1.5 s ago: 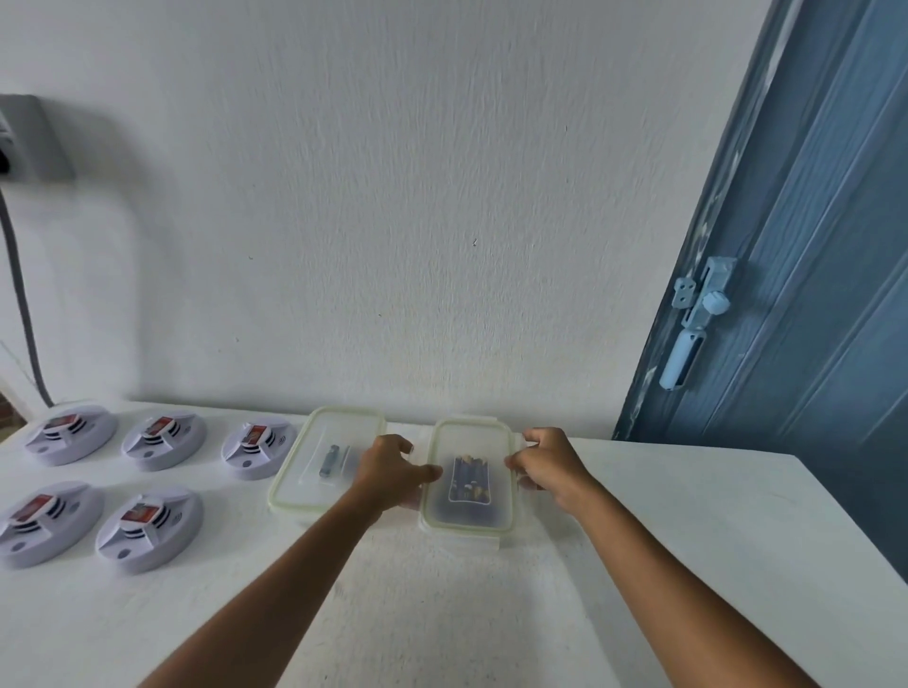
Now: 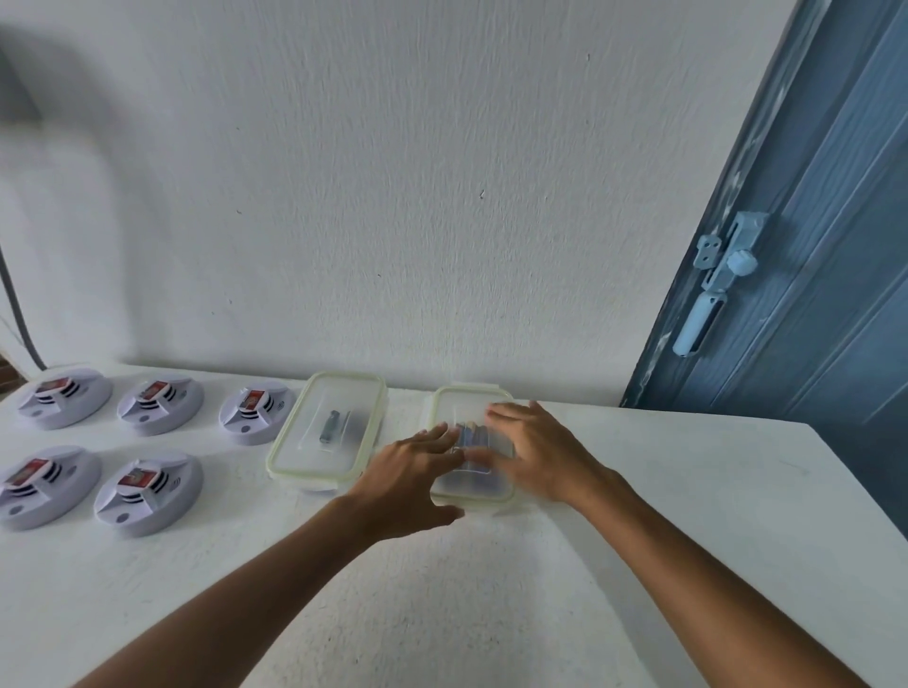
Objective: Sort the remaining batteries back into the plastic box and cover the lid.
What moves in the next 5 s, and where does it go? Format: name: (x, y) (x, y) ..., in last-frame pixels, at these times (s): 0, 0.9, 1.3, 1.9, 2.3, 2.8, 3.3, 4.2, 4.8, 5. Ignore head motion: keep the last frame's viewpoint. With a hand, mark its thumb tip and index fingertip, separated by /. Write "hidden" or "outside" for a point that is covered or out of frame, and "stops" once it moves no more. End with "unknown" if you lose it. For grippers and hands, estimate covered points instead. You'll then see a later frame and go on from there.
clear lidded plastic box with several batteries: (472, 447) (486, 435) (489, 433) (485, 433) (485, 446) (482, 451) (485, 454) (493, 470) stops
left hand: (464, 512)/(473, 444) (465, 482)/(465, 404) (468, 469)/(469, 399) (461, 464)/(466, 403) (446, 462)/(463, 414) (478, 530)/(472, 429) (482, 529)/(475, 428) (467, 475)/(472, 467) (484, 521)/(478, 434) (487, 516)/(482, 431)
right hand: (464, 449)/(481, 405) (504, 481)/(524, 457) (508, 482)/(527, 448) (493, 469)/(513, 440) (506, 449)/(516, 448) (470, 508)/(493, 452) (474, 514)/(472, 437) (484, 446)/(492, 395) (505, 520)/(493, 419) (506, 519)/(496, 421)

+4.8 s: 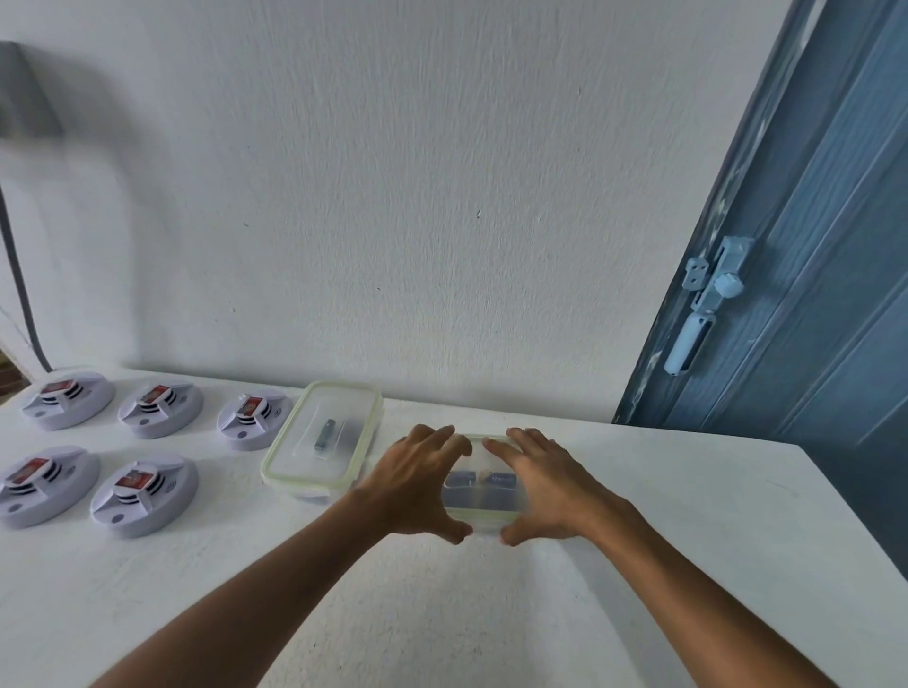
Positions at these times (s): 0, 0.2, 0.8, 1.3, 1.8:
clear lidded plastic box with several batteries: (481, 481) (485, 482) (465, 470) (456, 473) (458, 451)
left hand: (473, 535)/(470, 449) (476, 530)/(474, 445) (442, 475)/(419, 426) (424, 484)/(414, 454) (427, 459)/(416, 429)
right hand: (493, 535)/(485, 434) (495, 534)/(488, 436) (484, 464)/(504, 441) (479, 480)/(495, 447) (479, 459)/(494, 428)

